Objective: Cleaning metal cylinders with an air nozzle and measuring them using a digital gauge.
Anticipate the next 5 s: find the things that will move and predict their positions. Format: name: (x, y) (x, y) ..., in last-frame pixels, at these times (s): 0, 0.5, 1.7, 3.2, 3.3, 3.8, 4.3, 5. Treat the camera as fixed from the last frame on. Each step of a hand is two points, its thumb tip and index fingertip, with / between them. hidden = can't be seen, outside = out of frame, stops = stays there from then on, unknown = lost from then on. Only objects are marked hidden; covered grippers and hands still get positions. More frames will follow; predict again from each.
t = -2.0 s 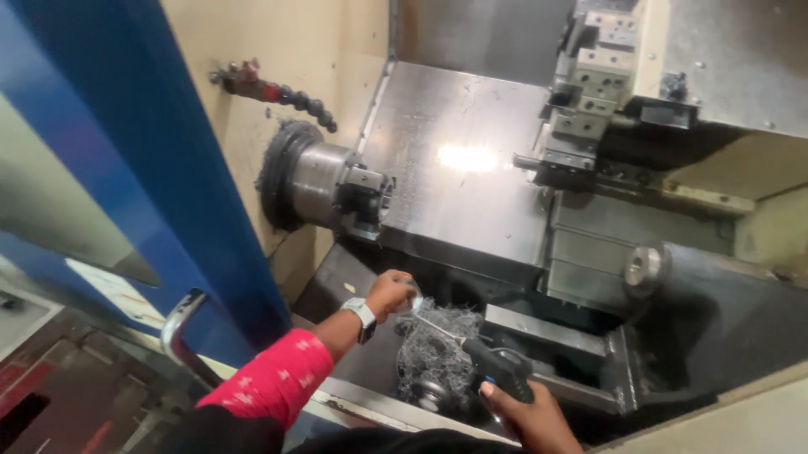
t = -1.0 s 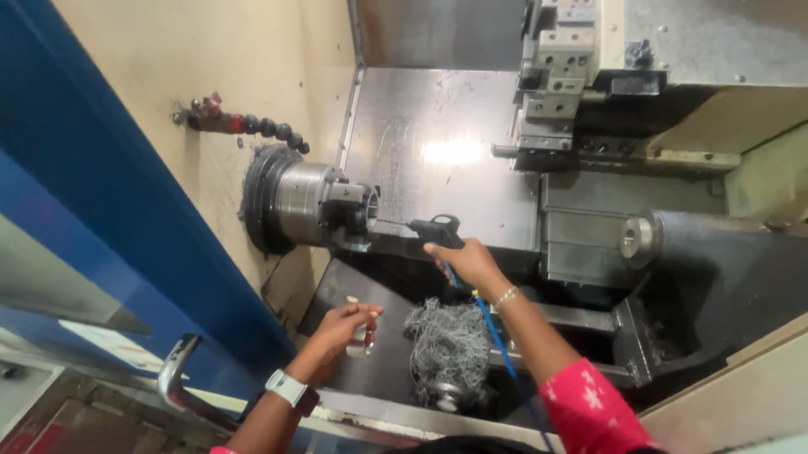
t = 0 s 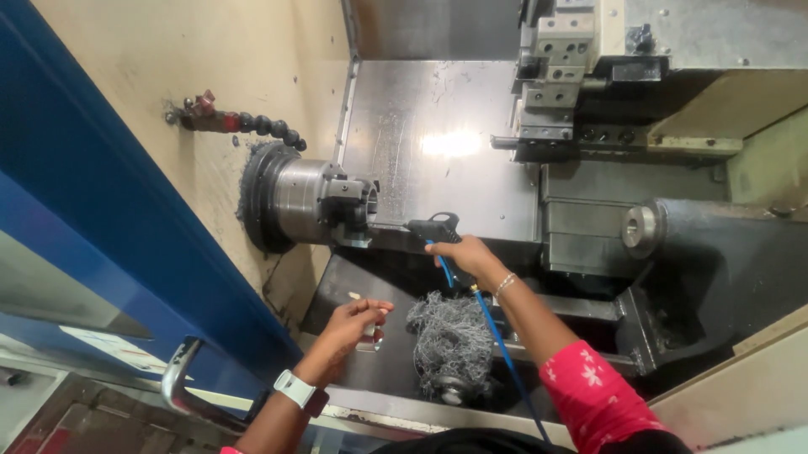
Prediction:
black air gun with blue trigger: (436, 231) (441, 221) (374, 311) (144, 329) (142, 328) (137, 329) (147, 333) (245, 311)
shiny metal ring: (370, 335) (357, 341) hidden (244, 336) (243, 336) (238, 336) (242, 338) (301, 329)
shiny metal ring: hidden hidden (432, 268) (371, 200) (372, 199) (369, 202) (369, 203) (376, 200)
blue sliding door with window: (101, 246) (101, 246) (101, 246) (101, 246) (101, 246) (101, 246) (101, 246) (75, 177)
left hand: (382, 315)/(390, 311) (372, 316)/(381, 314) (385, 351)/(366, 369) (215, 388)/(220, 333) (217, 388)/(221, 335) (215, 384)/(220, 337) (220, 390)/(225, 337) (280, 378)/(274, 360)
right hand: (429, 249)/(440, 263) (431, 241)/(444, 252) (425, 247)/(430, 246) (373, 207)/(372, 206) (371, 206)/(376, 201) (367, 209)/(376, 196) (368, 212)/(378, 198) (374, 199)/(387, 194)

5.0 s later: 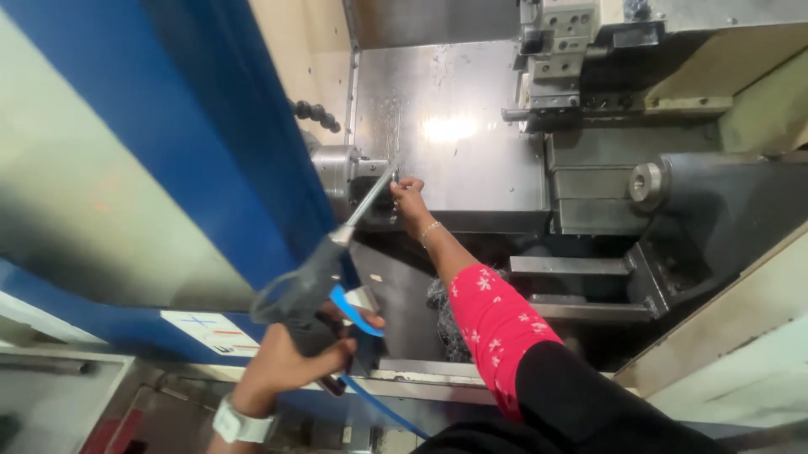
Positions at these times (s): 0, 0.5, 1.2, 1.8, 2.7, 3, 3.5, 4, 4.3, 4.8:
black air gun with blue trigger: (307, 290) (326, 303) (553, 366) outside outside outside outside outside outside outside
shiny metal ring: (359, 303) (382, 319) outside outside (478, 432) (479, 424) outside outside outside (486, 453)
blue sliding door with window: (151, 177) (284, 220) (390, 244) (504, 273) stops
left hand: (346, 347)/(337, 332) (372, 365)/(369, 342) (640, 433)/(617, 387) outside (474, 423)/(479, 391) (476, 426)/(480, 391) outside/(501, 428) outside outside (479, 434)/(488, 419)
right hand: (391, 185)/(402, 180) (614, 349)/(616, 347) outside/(787, 432) outside outside outside outside outside outside outside

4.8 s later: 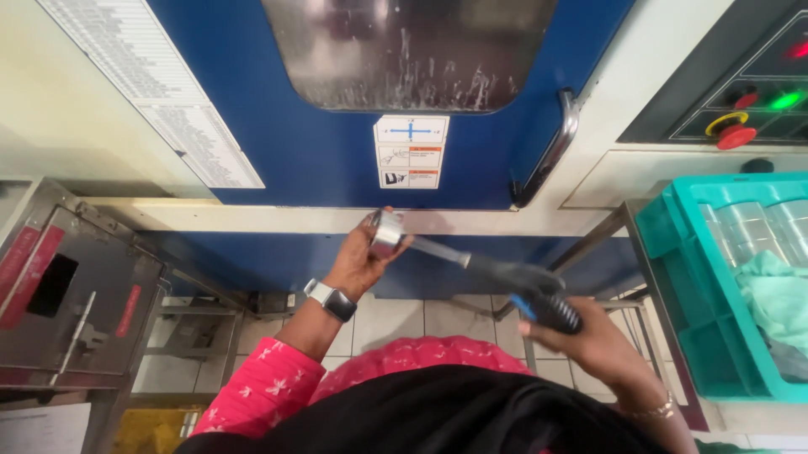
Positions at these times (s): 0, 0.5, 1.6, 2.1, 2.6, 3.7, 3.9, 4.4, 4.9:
black air gun with blue trigger: (528, 285) (518, 285) (724, 275) hidden hidden hidden hidden hidden hidden
shiny metal ring: (386, 232) (388, 233) (418, 299) (171, 363) outside outside outside outside outside
left hand: (381, 218)/(389, 207) (389, 235)/(395, 212) (415, 295)/(424, 272) (165, 371)/(157, 332) outside outside outside outside outside
right hand: (523, 335)/(540, 333) (516, 330)/(533, 334) (667, 282)/(701, 275) (507, 242)/(515, 211) outside outside outside outside outside

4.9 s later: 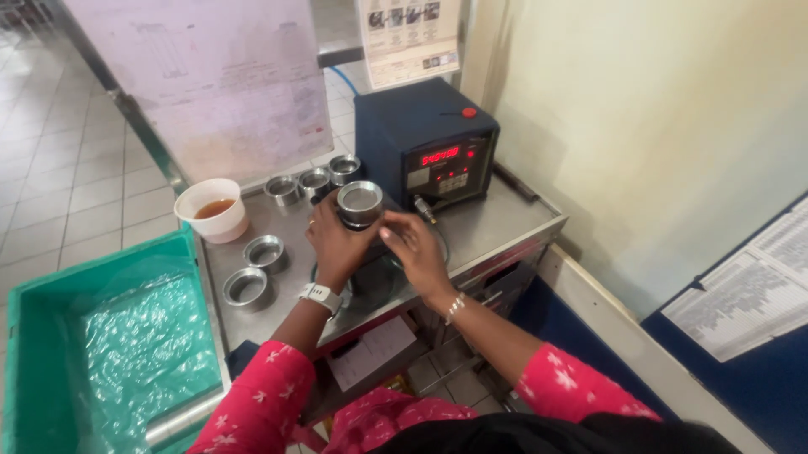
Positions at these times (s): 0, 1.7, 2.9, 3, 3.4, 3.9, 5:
left hand: (384, 219)/(340, 193) (571, 438)/(570, 402) outside outside outside outside unknown

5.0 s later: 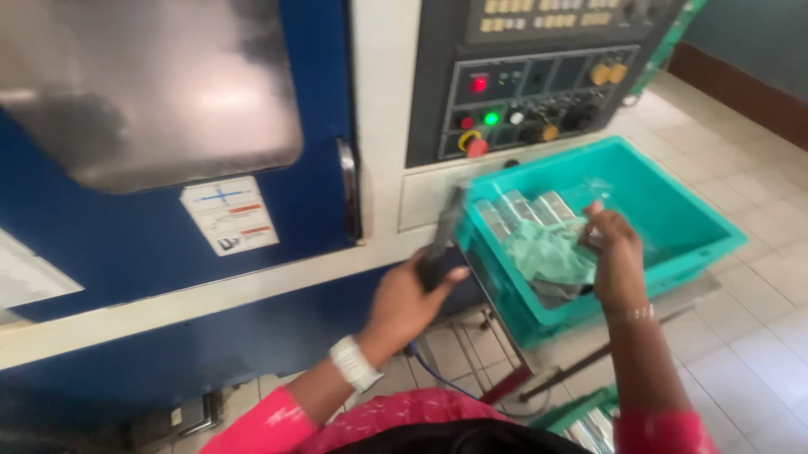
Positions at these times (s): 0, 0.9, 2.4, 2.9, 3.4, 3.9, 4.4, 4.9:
black air gun with blue trigger: (439, 250) (605, 331) (192, 149) (267, 184) (278, 188) (240, 170) (178, 123) (165, 101)
shiny metal ring: hidden hidden (88, 95) (157, 139) (202, 169) (181, 188) (122, 226) (105, 242)
shiny metal ring: (593, 236) (585, 300) hidden hidden hidden hidden hidden hidden
blue sliding door with window: (177, 126) (189, 112) outside stops
left hand: (464, 275)/(443, 252) (378, 186)/(374, 207) (109, 155)/(108, 122) (133, 146)/(123, 142) (211, 154)/(206, 152) (173, 164)/(172, 162) (127, 203)/(132, 203) (112, 218)/(120, 218)
right hand: (591, 216)/(588, 216) (599, 280)/(583, 283) (187, 178)/(226, 192) (267, 206)/(286, 221) (277, 216)/(299, 227) (245, 190)/(263, 210) (176, 135)/(201, 158) (165, 115)/(186, 141)

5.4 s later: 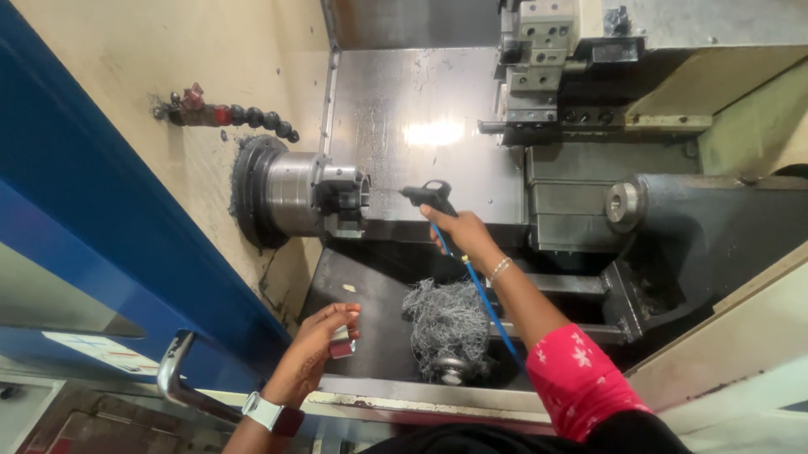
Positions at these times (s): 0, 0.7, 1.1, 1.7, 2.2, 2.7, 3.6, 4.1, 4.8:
black air gun with blue trigger: (429, 199) (438, 202) (394, 256) (376, 255) (299, 339) (141, 340) (97, 332) (75, 360) (125, 307)
shiny metal ring: (342, 342) (358, 336) (352, 336) (342, 337) (332, 337) (242, 324) (231, 332) (224, 340) (240, 318)
shiny metal ring: hidden hidden hidden hidden (392, 197) (377, 189) (368, 190) (367, 193) (367, 185)
left hand: (353, 313)/(361, 312) (374, 313)/(381, 310) (436, 322)/(425, 297) (393, 290)/(375, 304) (343, 385)/(343, 352) (238, 381)/(233, 328) (209, 376)/(196, 339) (223, 379)/(193, 347) (225, 365)/(211, 321)
right hand: (424, 215)/(435, 240) (430, 219)/(442, 245) (381, 283)/(401, 283) (444, 248)/(445, 233) (383, 189)/(382, 195) (379, 186)/(379, 184) (366, 199)/(372, 182) (366, 203)/(374, 186) (361, 194)/(370, 173)

